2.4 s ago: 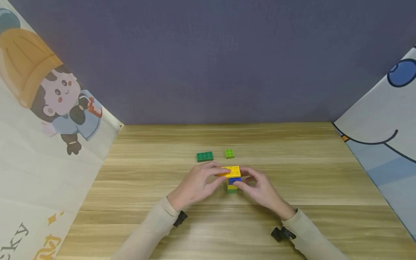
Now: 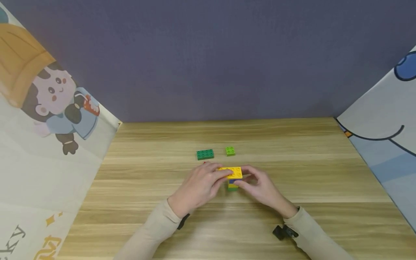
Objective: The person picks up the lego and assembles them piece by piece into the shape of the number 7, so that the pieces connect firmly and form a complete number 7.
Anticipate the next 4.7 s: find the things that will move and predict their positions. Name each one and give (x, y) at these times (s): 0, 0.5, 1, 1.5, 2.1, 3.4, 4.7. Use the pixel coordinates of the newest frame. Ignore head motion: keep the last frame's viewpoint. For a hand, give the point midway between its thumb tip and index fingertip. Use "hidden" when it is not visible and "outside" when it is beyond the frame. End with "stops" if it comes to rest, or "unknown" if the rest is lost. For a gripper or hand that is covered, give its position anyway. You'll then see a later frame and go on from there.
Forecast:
left hand: (231, 179) (231, 179) (231, 179) (231, 180) (229, 180) (206, 168) (212, 168)

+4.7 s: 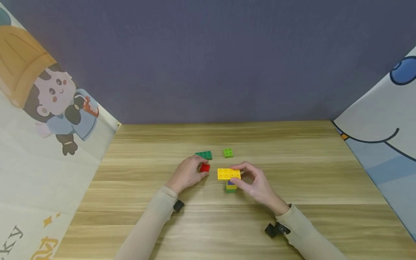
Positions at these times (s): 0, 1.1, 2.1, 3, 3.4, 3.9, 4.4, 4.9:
left hand: (210, 169) (211, 171) (209, 171) (215, 173) (213, 171) (215, 171) (218, 172) (220, 174)

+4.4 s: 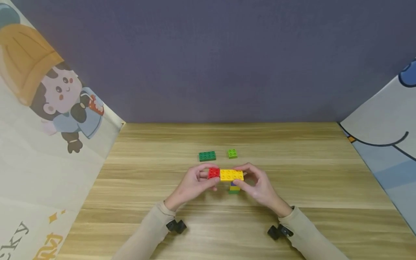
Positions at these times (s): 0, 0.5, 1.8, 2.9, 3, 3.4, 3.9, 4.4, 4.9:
right hand: (236, 177) (236, 178) (236, 178) (242, 163) (241, 162) (237, 158) (231, 153) (221, 153) (215, 154)

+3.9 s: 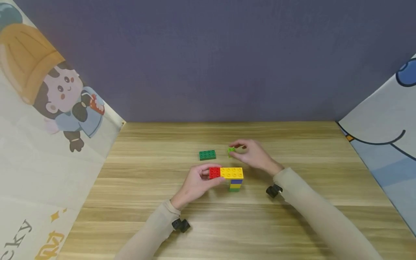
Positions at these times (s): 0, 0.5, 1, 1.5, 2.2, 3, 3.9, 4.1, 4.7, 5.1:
long dark green lego brick: (207, 155) (207, 155) (207, 155) (206, 155) (206, 155) (208, 152) (216, 153) (218, 151) (221, 152) (222, 153)
right hand: (231, 151) (221, 152) (215, 153) (213, 155) (212, 156) (214, 154) (222, 154) (225, 153) (229, 155) (230, 156)

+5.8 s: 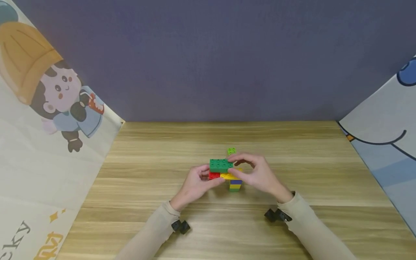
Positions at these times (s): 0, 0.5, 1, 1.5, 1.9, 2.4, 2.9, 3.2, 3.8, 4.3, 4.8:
right hand: (230, 168) (230, 173) (229, 176) (229, 176) (230, 177) (230, 177) (229, 177) (230, 177) stops

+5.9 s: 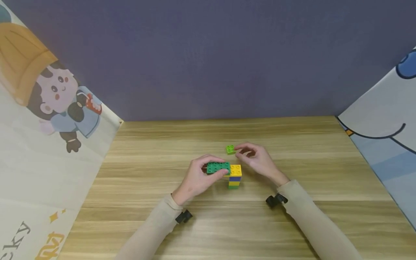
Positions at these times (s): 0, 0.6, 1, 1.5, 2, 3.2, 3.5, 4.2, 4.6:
small lime green lego brick: (230, 149) (230, 149) (230, 148) (230, 147) (229, 148) (233, 147) (234, 148) (237, 152) (238, 154)

